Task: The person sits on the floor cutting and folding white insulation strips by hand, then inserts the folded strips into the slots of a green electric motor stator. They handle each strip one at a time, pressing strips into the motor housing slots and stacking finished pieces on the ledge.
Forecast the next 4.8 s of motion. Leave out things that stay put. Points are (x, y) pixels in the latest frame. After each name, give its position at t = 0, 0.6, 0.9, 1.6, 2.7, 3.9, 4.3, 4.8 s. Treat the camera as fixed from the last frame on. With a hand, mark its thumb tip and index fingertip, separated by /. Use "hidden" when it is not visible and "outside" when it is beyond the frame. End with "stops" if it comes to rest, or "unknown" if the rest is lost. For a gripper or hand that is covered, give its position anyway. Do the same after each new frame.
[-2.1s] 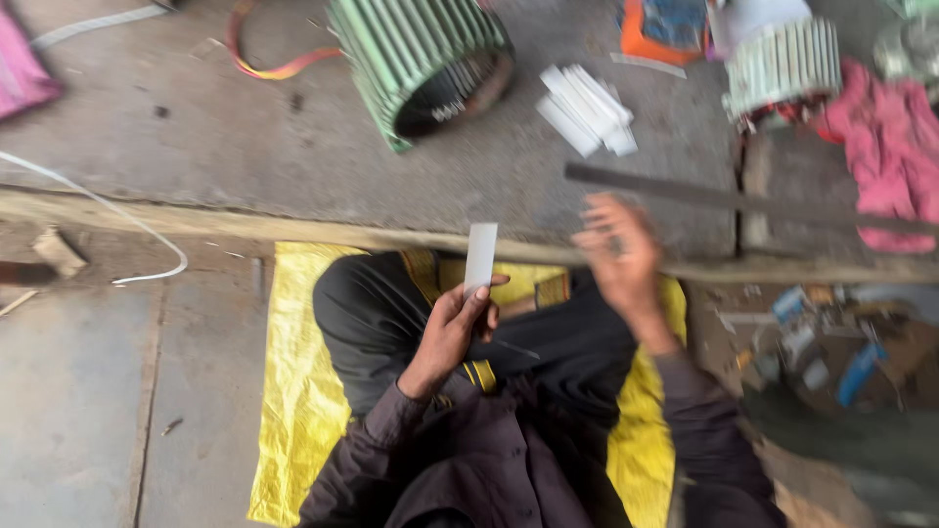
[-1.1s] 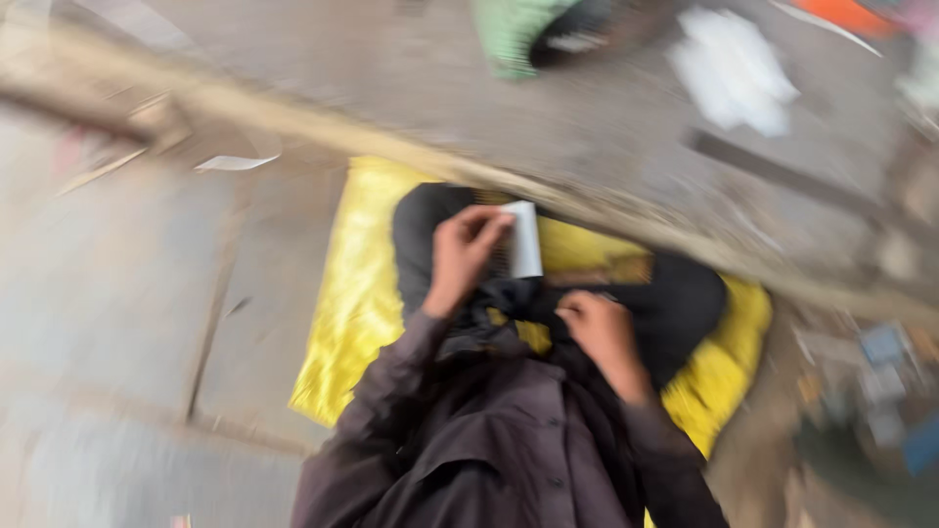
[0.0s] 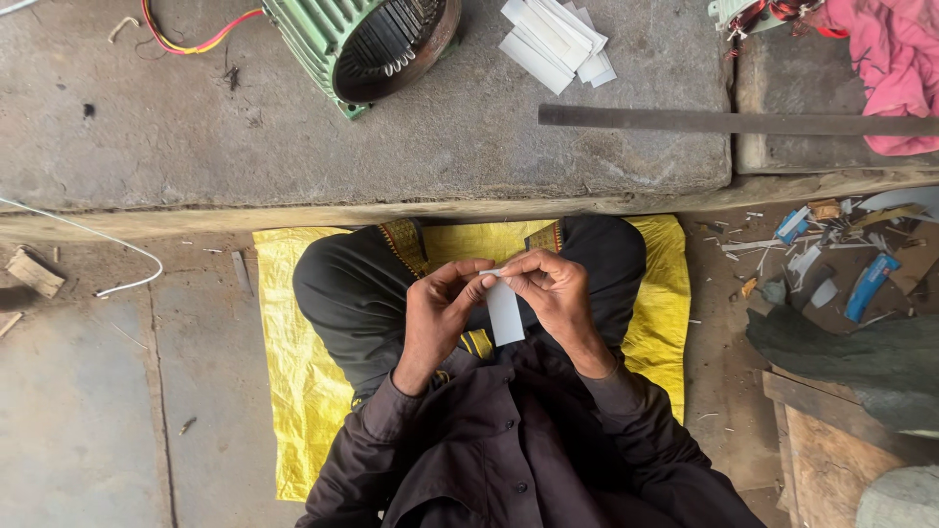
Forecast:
white insulation strip: (503, 308) (508, 304) (492, 307) (502, 265) (506, 318) (505, 290) stops
left hand: (491, 279)/(491, 263) (508, 304)/(507, 308) (491, 307)/(499, 320) (506, 336)/(514, 356) (515, 316)/(522, 323) (490, 261)/(489, 247) (489, 259)/(491, 253) (492, 272)/(487, 258)
right hand: (507, 276)/(506, 271) (504, 289)/(477, 286) (574, 233)/(540, 240) (530, 235)/(520, 230) (501, 289)/(467, 289) (503, 261)/(503, 246) (508, 260)/(510, 253) (507, 272)/(506, 257)

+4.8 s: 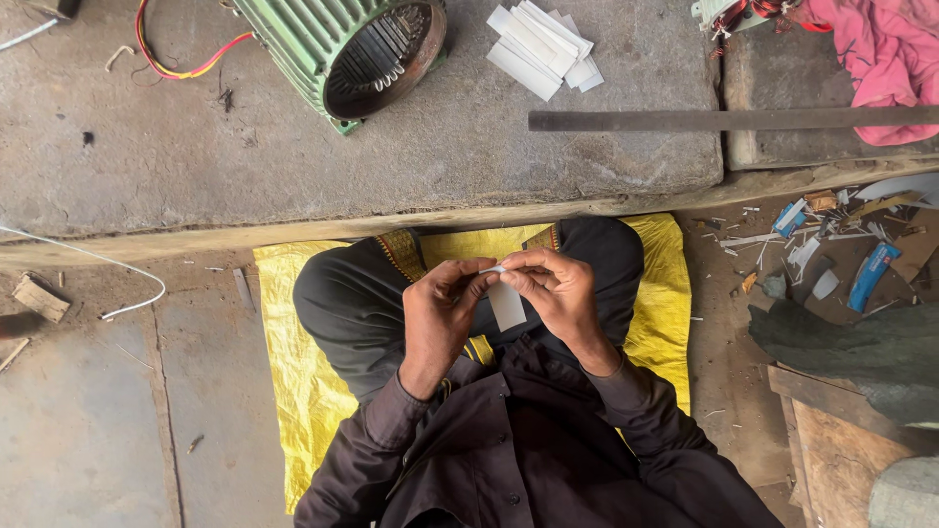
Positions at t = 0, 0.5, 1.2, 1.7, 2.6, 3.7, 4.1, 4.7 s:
left hand: (493, 278)/(487, 265) (503, 273)/(497, 260) (498, 270)/(497, 256) (494, 259)/(491, 248) (491, 272)/(494, 260) (494, 256)/(495, 244) (488, 257)/(489, 241) (499, 263)/(497, 246)
right hand: (508, 277)/(507, 263) (513, 268)/(516, 253) (511, 269)/(517, 263) (511, 261)/(507, 246) (512, 271)/(511, 260) (522, 243)/(515, 235) (505, 256)/(504, 241) (511, 253)/(510, 248)

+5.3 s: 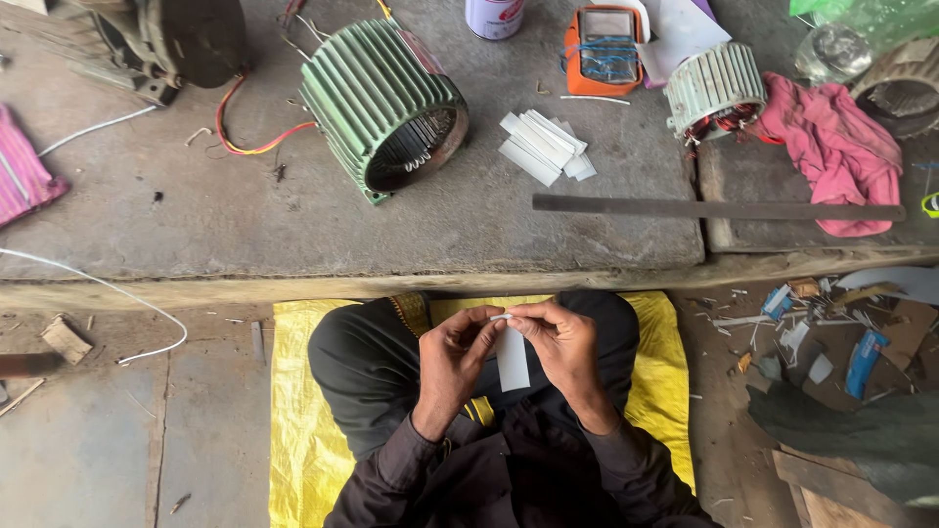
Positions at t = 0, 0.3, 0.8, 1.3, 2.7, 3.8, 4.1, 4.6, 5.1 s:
white insulation strip: (511, 353) (510, 359) (512, 351) (520, 345) (518, 342) (506, 345) (496, 328) (506, 344) (522, 353)
left hand: (502, 325)/(501, 312) (493, 332)/(492, 318) (496, 324)/(496, 314) (511, 317)/(509, 305) (514, 316)/(511, 311) (487, 319)/(497, 308) (483, 319)/(485, 311) (498, 314)/(500, 312) (497, 326)/(499, 317)
right hand: (514, 319)/(512, 309) (512, 321)/(508, 313) (518, 315)/(519, 305) (523, 311)/(527, 300) (527, 314)/(523, 305) (522, 322)/(518, 320) (506, 347)/(503, 327) (507, 330)/(511, 306) (514, 322)/(512, 317)

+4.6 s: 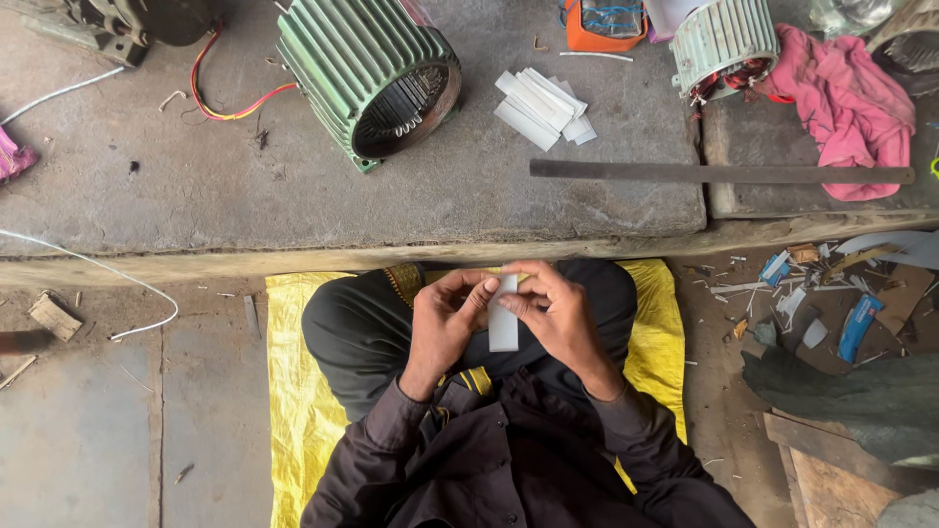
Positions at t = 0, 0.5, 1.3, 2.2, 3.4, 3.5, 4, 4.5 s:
white insulation strip: (503, 314) (519, 322) (441, 308) (468, 333) (463, 323) (477, 324) (505, 317) (497, 316)
left hand: (494, 283)/(497, 281) (494, 296)/(496, 286) (414, 293)/(412, 283) (467, 307)/(461, 304) (447, 302)/(445, 293) (464, 305)/(462, 293) (493, 295)/(489, 286) (489, 299)/(487, 288)
right hand: (504, 300)/(508, 275) (511, 291)/(510, 287) (436, 288)/(432, 273) (482, 304)/(478, 298) (462, 303)/(459, 289) (478, 301)/(475, 286) (508, 293)/(508, 280) (504, 301)/(502, 285)

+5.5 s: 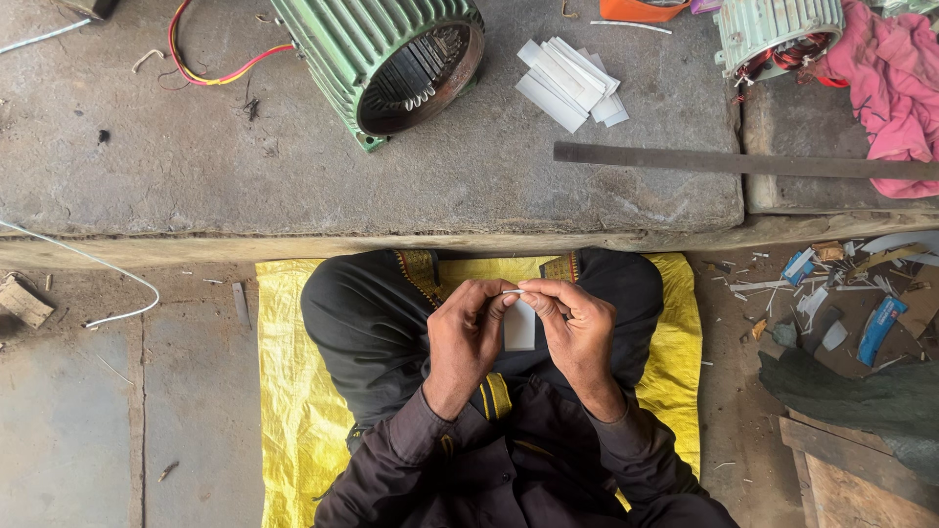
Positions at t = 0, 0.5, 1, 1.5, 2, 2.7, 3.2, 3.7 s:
white insulation strip: (519, 321) (520, 316) (525, 326) (515, 236) (474, 173) (481, 183) stops
long steel ruler: (754, 164) (754, 164) (754, 164) (754, 164) (756, 172) (747, 166) (709, 164) (698, 154)
left hand: (513, 296)/(507, 289) (514, 294)/(508, 287) (518, 297)/(514, 293) (500, 224)/(503, 216) (509, 190)/(516, 158) (536, 239)/(510, 181) (535, 234)/(510, 183) (536, 240)/(514, 190)
right hand: (526, 294)/(527, 282) (529, 301)/(530, 279) (532, 293)/(529, 289) (536, 226)/(530, 219) (569, 138)/(567, 129) (572, 180)/(583, 158) (521, 177)/(521, 164) (520, 176)/(517, 163)

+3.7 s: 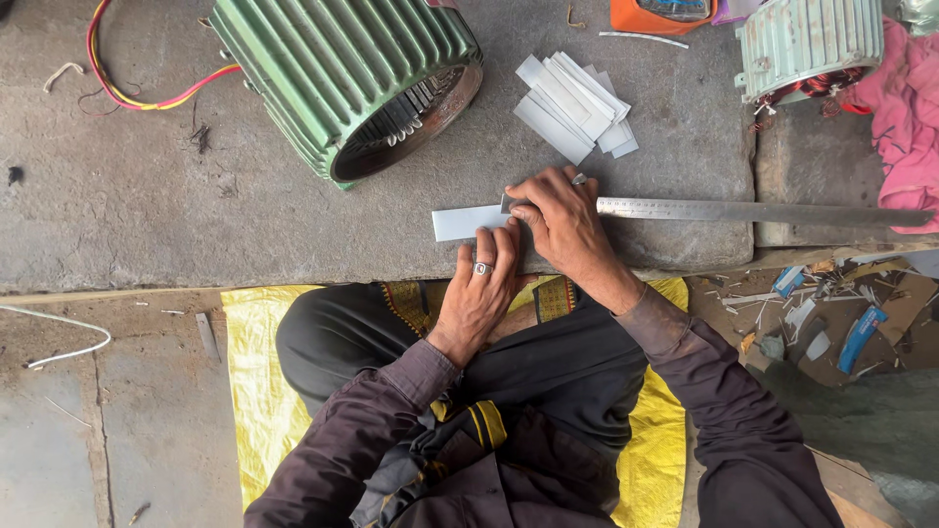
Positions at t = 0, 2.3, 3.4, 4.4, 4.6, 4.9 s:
left hand: (531, 275)/(509, 224) (539, 263)/(509, 210) (536, 271)/(509, 222) (514, 280)/(484, 210) stops
right hand: (516, 209)/(513, 195) (678, 103)/(701, 67) (508, 205)/(511, 193) (506, 203)/(500, 186) (507, 213)/(499, 194) (507, 227)/(498, 208)

